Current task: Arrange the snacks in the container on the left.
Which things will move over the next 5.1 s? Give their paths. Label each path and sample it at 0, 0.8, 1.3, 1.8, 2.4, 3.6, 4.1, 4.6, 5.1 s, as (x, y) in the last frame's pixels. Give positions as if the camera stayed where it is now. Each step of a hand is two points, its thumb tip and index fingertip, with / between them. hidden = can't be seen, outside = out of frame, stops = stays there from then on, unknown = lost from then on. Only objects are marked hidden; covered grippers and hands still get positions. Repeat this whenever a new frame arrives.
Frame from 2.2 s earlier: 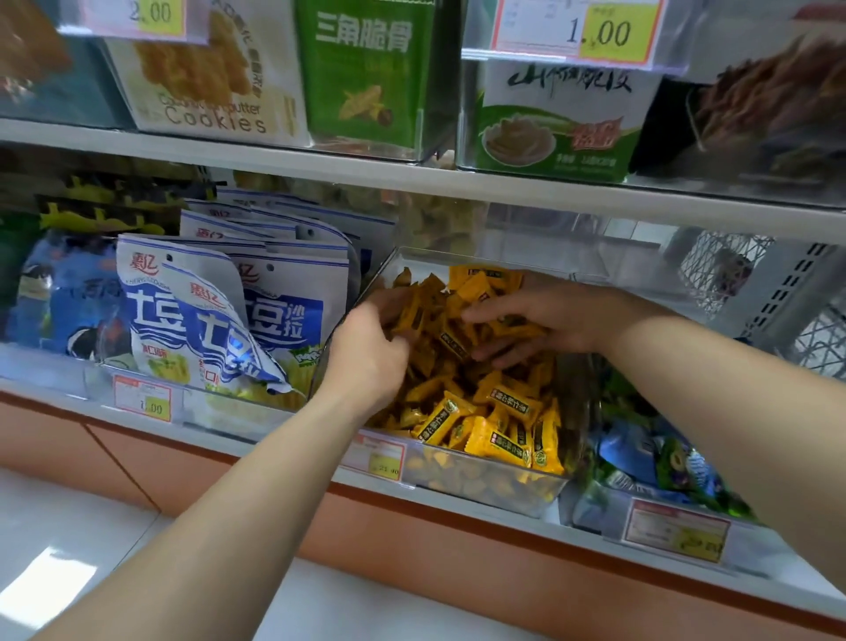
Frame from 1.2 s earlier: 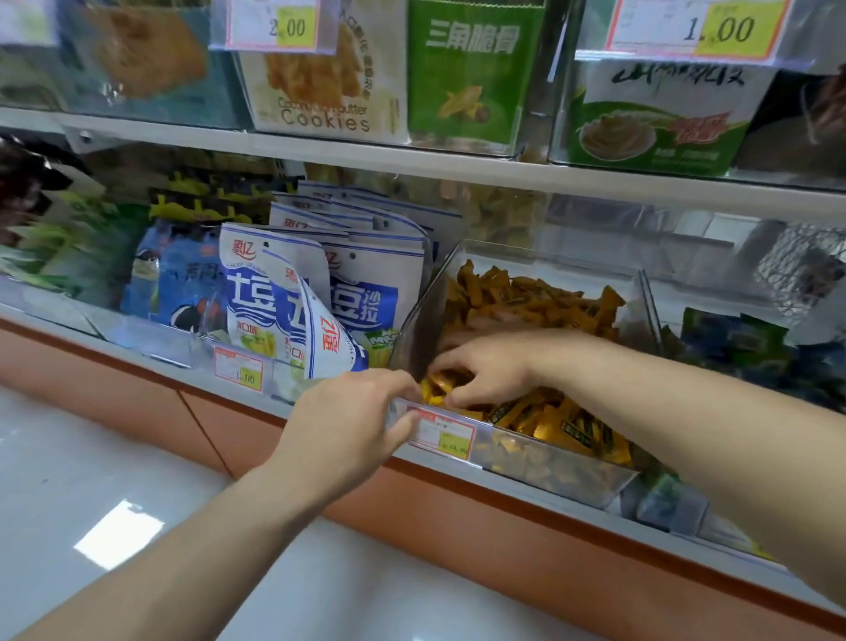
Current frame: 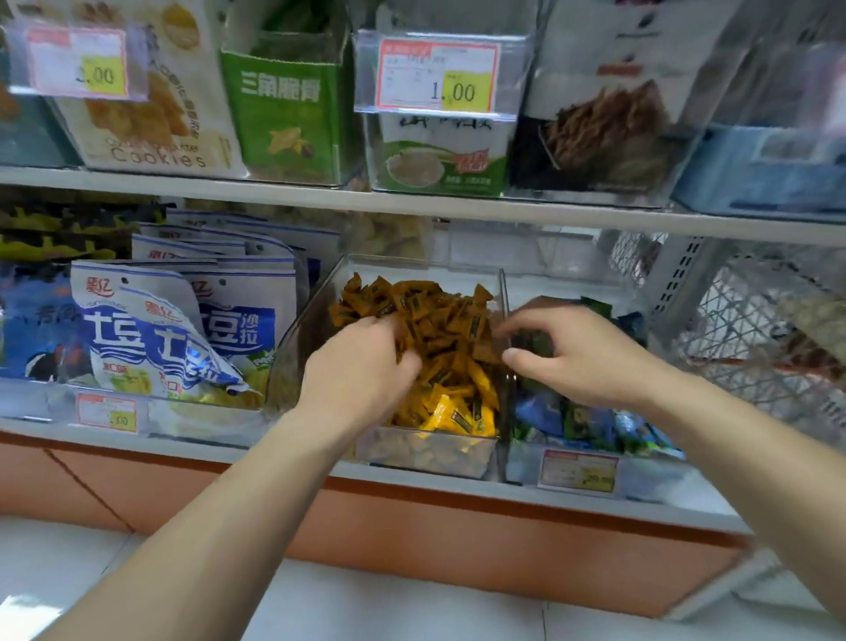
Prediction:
yellow wrapped candy: hidden hidden (553, 380) (558, 368) (563, 355) hidden hidden hidden hidden
left hand: (413, 345)/(405, 346) (522, 370)/(515, 336) (526, 374)/(518, 326) (520, 387)/(516, 325) (529, 371)/(517, 325) (656, 419)/(656, 404) (662, 358)/(656, 357) (618, 404)/(588, 394) (604, 387)/(633, 394)
right hand: (500, 350)/(488, 332) (533, 422)/(503, 380) (536, 325)/(540, 287) (533, 394)/(513, 370) (575, 348)/(565, 339) (678, 352)/(664, 332) (673, 348)/(660, 333) (672, 358)/(659, 340) (676, 358)/(660, 336)

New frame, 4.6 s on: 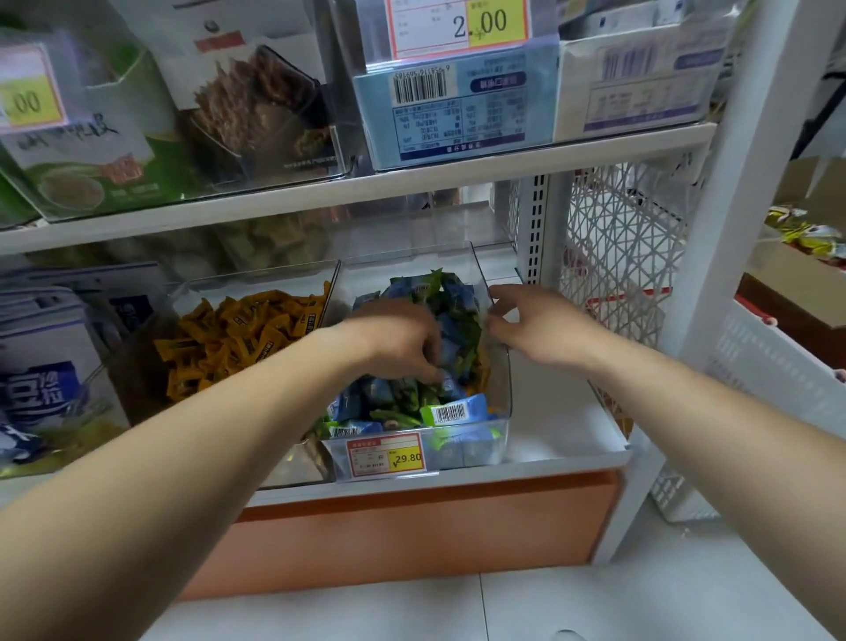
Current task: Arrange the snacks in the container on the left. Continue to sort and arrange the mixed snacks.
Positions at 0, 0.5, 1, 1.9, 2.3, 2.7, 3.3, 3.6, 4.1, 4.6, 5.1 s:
bunch of yellow wrapped candies: hidden hidden hidden (478, 371) (469, 349) (433, 319) (384, 307) (358, 301) hidden hidden hidden
yellow wrapped candy: hidden hidden hidden hidden hidden (420, 372) (420, 372) (420, 372) (416, 373) (392, 326) (266, 312)
left hand: (445, 374)/(418, 371) (432, 360)/(467, 359) (483, 370)/(455, 390) (478, 383)/(488, 368) (474, 357)/(480, 333) (423, 306)/(427, 285) (401, 305)/(395, 314) (372, 299)/(357, 280) (316, 324)/(308, 303) (401, 357)/(387, 313) (289, 299)/(266, 270)
right hand: (483, 315)/(480, 299) (486, 314)/(479, 295) (483, 313)/(479, 295) (487, 312)/(484, 297) (483, 312)/(481, 295) (443, 325)/(444, 263) (384, 332)/(386, 298) (354, 327)/(372, 310) (422, 371)/(427, 362) (402, 304)/(417, 303) (457, 297)/(463, 267)

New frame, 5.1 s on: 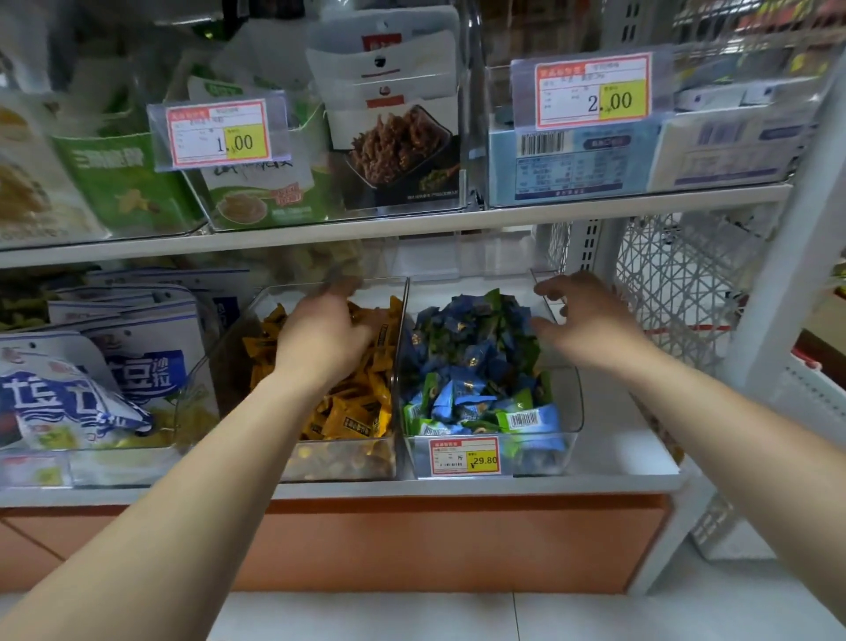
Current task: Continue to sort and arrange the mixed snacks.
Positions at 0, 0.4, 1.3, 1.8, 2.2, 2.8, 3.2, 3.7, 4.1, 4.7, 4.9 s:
bunch of yellow wrapped candies: hidden hidden hidden hidden (542, 418) (528, 387) (506, 324) (420, 313) hidden hidden hidden
left hand: (381, 309)/(359, 283) (572, 409)/(556, 397) (521, 376)/(529, 379) (558, 412)/(551, 416) (550, 435)/(552, 423) (539, 363)/(542, 361) (476, 299)/(486, 302) (426, 300)/(412, 293) (352, 318)/(333, 292) (549, 399)/(547, 376) (509, 400)/(515, 392)
right hand: (528, 318)/(533, 292) (549, 334)/(548, 308) (547, 345)/(544, 307) (551, 347)/(545, 309) (553, 347)/(547, 310) (549, 335)/(546, 301) (493, 337)/(491, 313) (427, 336)/(433, 300) (491, 311)/(490, 301) (547, 347)/(536, 310) (548, 346)/(536, 310)

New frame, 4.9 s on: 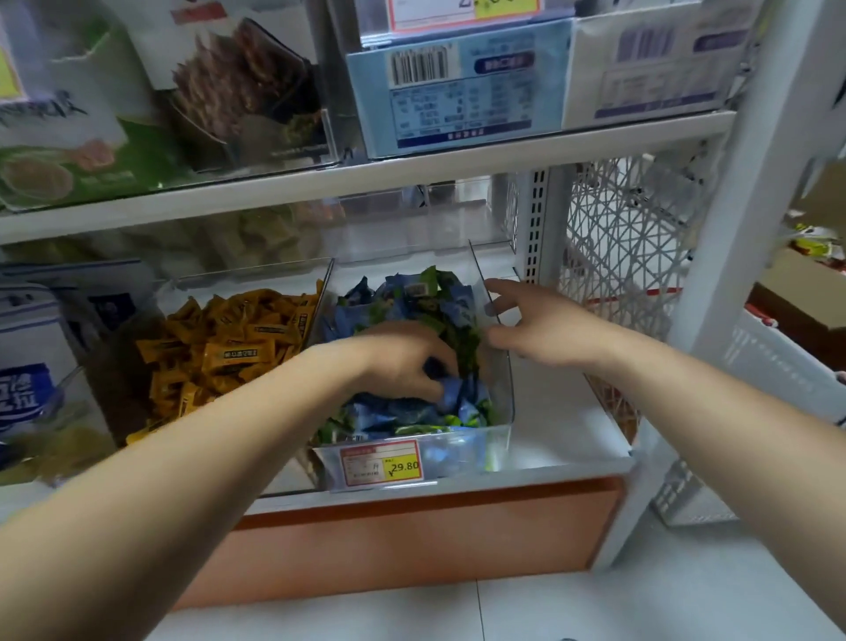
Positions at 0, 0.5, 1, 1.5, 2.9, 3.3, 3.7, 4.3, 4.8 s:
left hand: (443, 390)/(451, 380) (487, 377)/(483, 362) (472, 346)/(465, 364) (486, 368)/(480, 345) (388, 284)/(381, 276) (230, 320)/(217, 301) (321, 355)/(325, 325) (320, 356)/(314, 312) (315, 359)/(311, 310)
right hand: (480, 327)/(469, 287) (479, 326)/(472, 285) (480, 326)/(472, 281) (481, 326)/(480, 275) (411, 310)/(409, 289) (379, 314)/(374, 295) (329, 389)/(317, 353) (409, 358)/(417, 343) (407, 378)/(402, 386)

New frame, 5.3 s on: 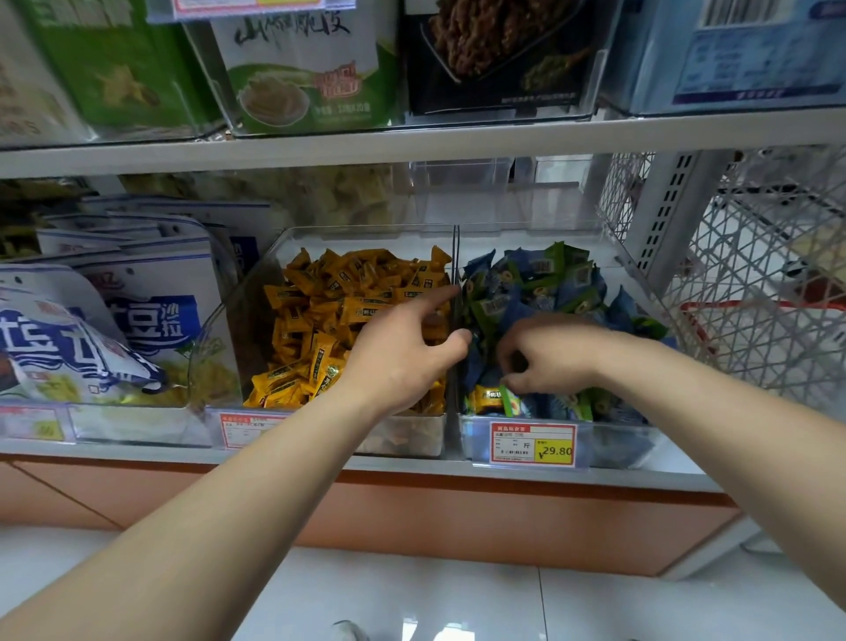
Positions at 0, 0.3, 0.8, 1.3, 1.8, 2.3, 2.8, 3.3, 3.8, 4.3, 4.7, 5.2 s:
yellow wrapped candy: (486, 398) (486, 402) (475, 282) hidden hidden hidden hidden hidden hidden hidden hidden hidden
yellow wrapped candy: hidden hidden hidden hidden (540, 374) (497, 308) hidden hidden hidden hidden hidden hidden
left hand: (469, 329)/(459, 278) (470, 329)/(460, 279) (465, 278)/(456, 247) (483, 350)/(455, 292) (482, 345)/(452, 282) (491, 319)/(466, 263) (452, 295)/(429, 257) (479, 332)/(455, 284) (474, 333)/(454, 282) stops
right hand: (501, 385)/(514, 386) (498, 401)/(494, 397) (507, 305)/(501, 274) (533, 403)/(523, 377) (546, 391)/(526, 359) (500, 296)/(507, 282) (478, 367)/(469, 324) (515, 364)/(541, 357) (493, 387)/(489, 360) (521, 302)/(529, 277) (488, 346)/(485, 327) (490, 319)/(535, 322)

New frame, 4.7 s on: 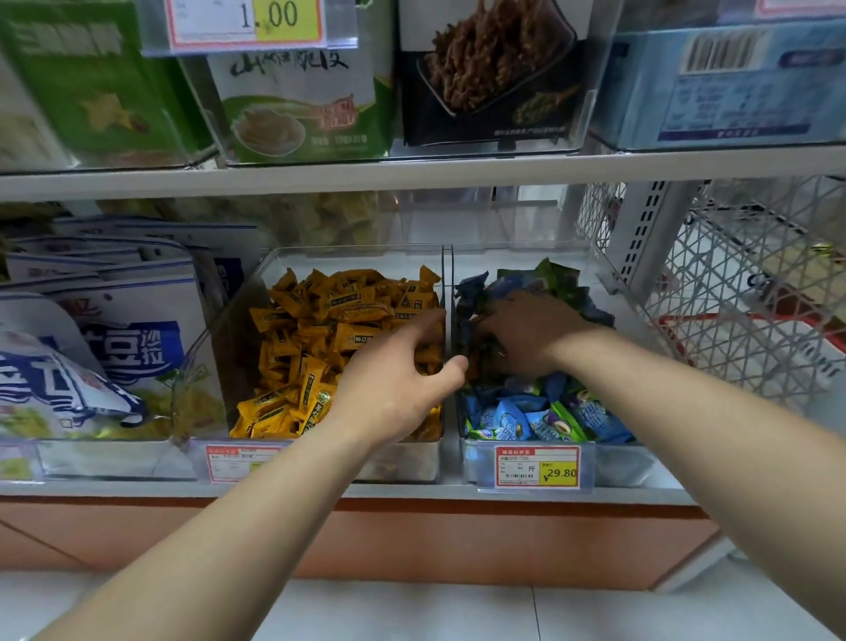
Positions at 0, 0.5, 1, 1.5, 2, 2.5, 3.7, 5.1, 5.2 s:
yellow wrapped candy: hidden hidden hidden (471, 289) (391, 314) (395, 313) hidden hidden hidden
left hand: (464, 356)/(446, 304) (464, 356)/(445, 304) (461, 357)/(446, 304) (479, 331)/(446, 277) (407, 306)/(395, 282) (445, 344)/(443, 337) (489, 361)/(466, 306) (476, 364)/(464, 312) (476, 364)/(465, 311)
right hand: (479, 366)/(475, 347) (481, 339)/(524, 341) (474, 337)/(463, 315) (475, 286)/(482, 266) (463, 361)/(451, 359) (485, 388)/(457, 360) (489, 421)/(481, 371) (476, 343)/(462, 346) (486, 354)/(467, 360)

